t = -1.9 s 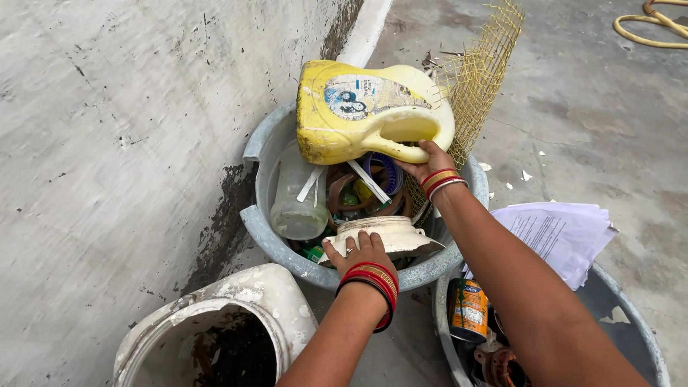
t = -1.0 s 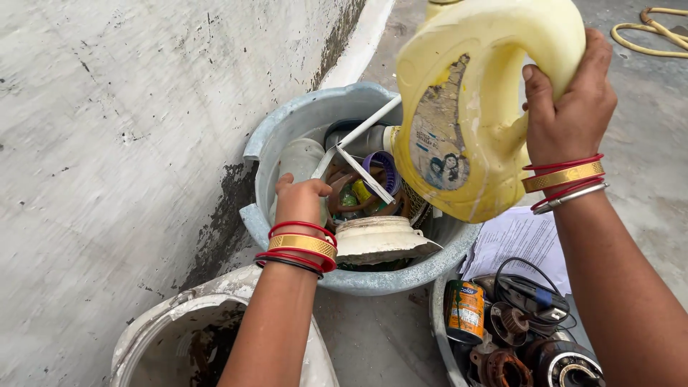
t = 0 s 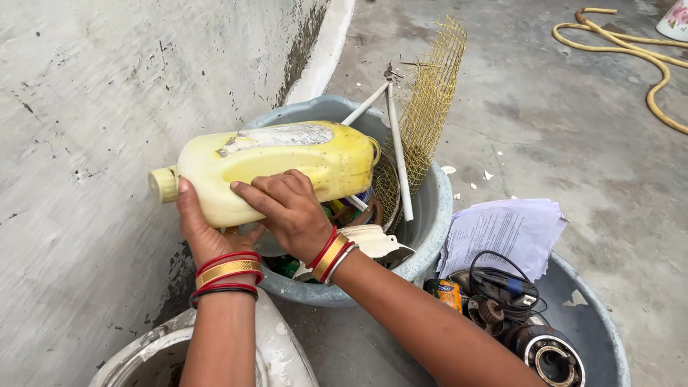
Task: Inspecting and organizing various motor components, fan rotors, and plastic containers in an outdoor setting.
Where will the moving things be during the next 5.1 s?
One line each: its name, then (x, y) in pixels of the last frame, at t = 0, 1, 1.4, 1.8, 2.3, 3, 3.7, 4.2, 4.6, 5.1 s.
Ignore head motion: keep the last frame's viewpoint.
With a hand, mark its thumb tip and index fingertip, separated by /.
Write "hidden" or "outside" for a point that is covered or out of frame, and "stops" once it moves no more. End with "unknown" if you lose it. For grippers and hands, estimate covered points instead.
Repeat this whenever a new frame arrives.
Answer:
yellow plastic jug: (274, 170) (274, 172) (269, 171) (208, 142) (193, 142) (192, 135) (181, 136) (179, 127) (191, 133) (273, 152)
yellow mesh roll: (428, 113) (418, 113) (440, 116) stops
bent white pipe: (392, 116) (392, 116) (392, 116) (392, 116) (392, 116) (392, 116) (360, 87) (357, 143) (357, 141) (371, 207)
folded white plastic strip: (357, 202) (357, 202) (357, 202) (357, 202) (303, 188) (275, 191) stops
purple plastic ring: (338, 176) (338, 176) (338, 176) (338, 176) (336, 179) (319, 214) stops
left hand: (179, 186)/(198, 174) (220, 196)/(166, 205) (236, 200)/(190, 202) (215, 193)/(133, 185) (215, 194)/(126, 187) (223, 189)/(131, 179) (217, 188)/(123, 178) (225, 181)/(131, 173) (219, 180)/(125, 173) (249, 195)/(204, 198)
right hand: (261, 214)/(235, 184) (408, 149)/(414, 133) (417, 184)/(425, 162) (371, 226)/(386, 198) (321, 193)/(326, 180) (351, 184)/(373, 168) (388, 175)/(393, 147) (382, 198)/(388, 204) (360, 190)/(367, 177) (297, 182)/(283, 184)

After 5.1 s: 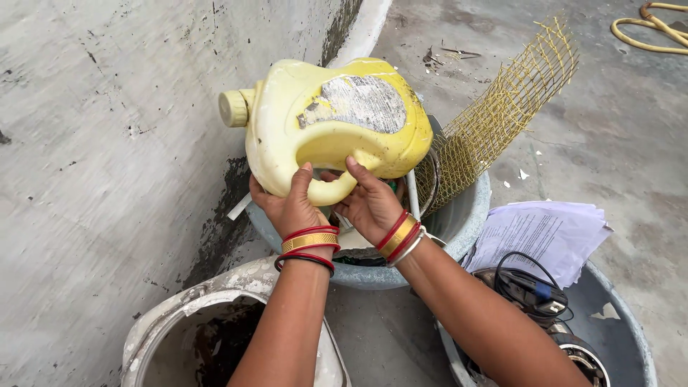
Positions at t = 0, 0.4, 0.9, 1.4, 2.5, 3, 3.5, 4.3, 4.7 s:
yellow plastic jug: (335, 127) (386, 123) (390, 127) (447, 68) stops
large white plastic container: (226, 331) (226, 331) (226, 331) (226, 331) (217, 372) (226, 382) (268, 261) (373, 151) (358, 155)
folded white plastic strip: (241, 206) (279, 173) (297, 157) (271, 190) stops
left hand: (307, 167)/(260, 165) (338, 195)/(303, 185) (341, 198)/(322, 182) (215, 191)/(216, 163) (168, 304)/(134, 281) (64, 356)/(68, 361) outside/(103, 371) (275, 124)/(243, 132) (259, 170)/(225, 183)
right hand: (354, 161)/(337, 161) (374, 169)/(373, 167) (390, 185)/(415, 168) outside/(244, 307) outside outside (460, 282)/(447, 242) (493, 199)/(493, 180) (522, 198)/(509, 175)

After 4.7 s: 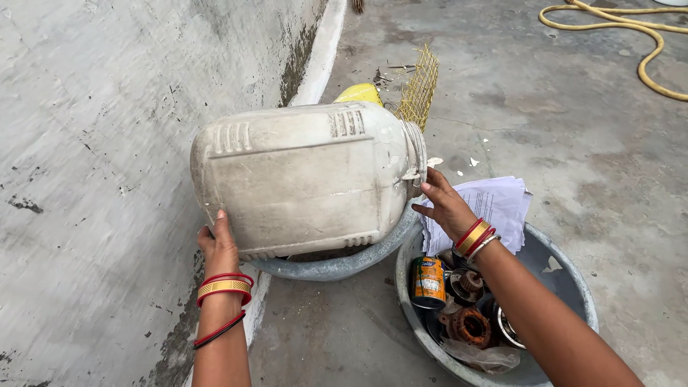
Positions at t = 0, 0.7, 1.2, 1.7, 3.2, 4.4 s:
stack of printed papers: (489, 212) (489, 212) (489, 212) (489, 212) (489, 212) (466, 209)
left hand: (220, 211)/(201, 227) (244, 214)/(207, 215) (285, 209)/(206, 191) (349, 198)/(306, 145) (416, 328)/(407, 291) (408, 331)/(387, 289)
right hand: (424, 185)/(421, 168) (409, 197)/(416, 183) (396, 202)/(428, 179) (372, 208)/(401, 151) (535, 282)/(532, 273) (479, 231)/(477, 196)

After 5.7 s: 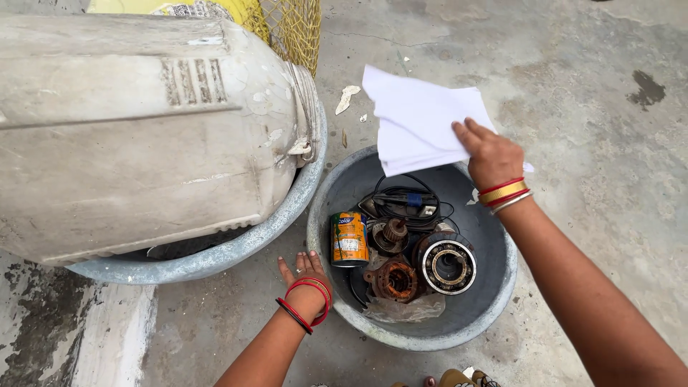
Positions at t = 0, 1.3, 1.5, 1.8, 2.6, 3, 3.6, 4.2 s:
stack of printed papers: (430, 124) (417, 159) (421, 167) (401, 197) (406, 163) (414, 156) stops
crumpled clear plastic bag: (406, 309) (406, 309) (406, 309) (406, 309) (406, 309) (393, 312) (394, 317) (407, 296)
left hand: (326, 306)/(309, 253) (331, 279)/(322, 254) (333, 280)/(323, 253) (331, 283)/(323, 257) (342, 281)/(338, 253) (354, 297)/(354, 275) (367, 328)/(384, 302) (392, 309)/(385, 280)
right hand: (478, 137)/(455, 126) (430, 148)/(418, 126) (426, 180)/(425, 123) (445, 209)/(429, 185) (411, 203)/(419, 141) (440, 329)/(412, 319) (420, 341)/(403, 335) (416, 281)/(413, 274)

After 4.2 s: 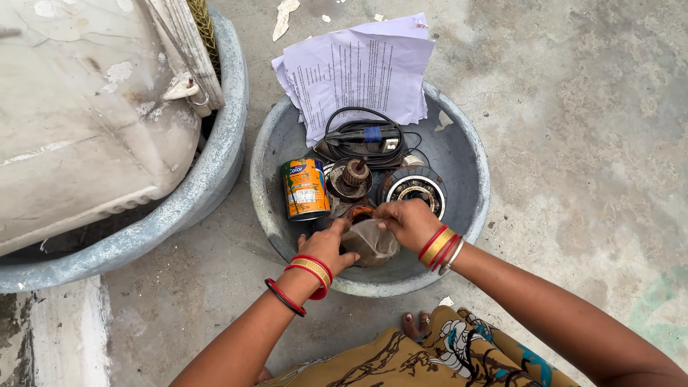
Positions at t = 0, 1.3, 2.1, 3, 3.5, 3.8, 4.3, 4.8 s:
crumpled clear plastic bag: (371, 241) (357, 241) (370, 238) (336, 217) (336, 217) (359, 228) (365, 231) (357, 228)
left hand: (355, 256)/(346, 227) (339, 230)/(339, 203) (362, 211)/(377, 194) (393, 227)/(370, 194) (392, 243)/(376, 204) (370, 218)/(371, 194) (364, 200)/(370, 177) (319, 212)/(323, 193)
right hand: (378, 225)/(375, 216) (349, 222)/(348, 189) (434, 187)/(428, 179) (420, 201)/(433, 178) (419, 184)/(417, 156) (453, 147)/(422, 154) (437, 161)/(445, 164) (405, 174)/(406, 165)

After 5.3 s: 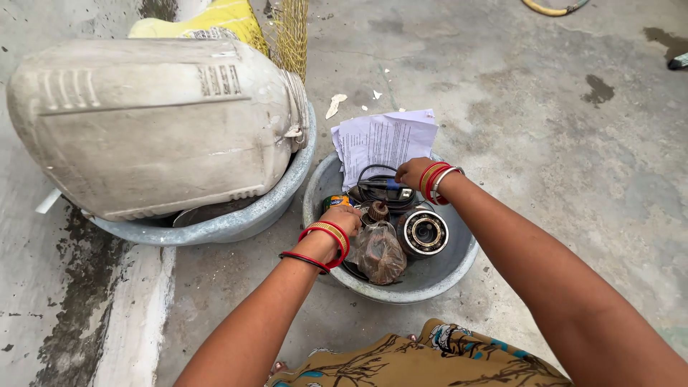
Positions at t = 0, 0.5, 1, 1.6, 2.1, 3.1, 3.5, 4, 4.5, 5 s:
left hand: (358, 223)/(363, 216) (371, 231)/(362, 213) (375, 252)/(351, 224) (379, 281)/(364, 239) (380, 270)/(359, 235) (334, 270)/(326, 244) (355, 255)/(334, 220) (357, 252)/(333, 225) (359, 243)/(341, 217) (340, 241)/(322, 215)
right hand: (404, 178)/(397, 179) (420, 200)/(410, 197) (434, 228)/(424, 201) (444, 231)/(432, 199) (439, 230)/(431, 194) (425, 236)/(418, 219) (401, 239)/(400, 207) (408, 232)/(413, 201) (427, 207)/(427, 191) (434, 186)/(424, 182)

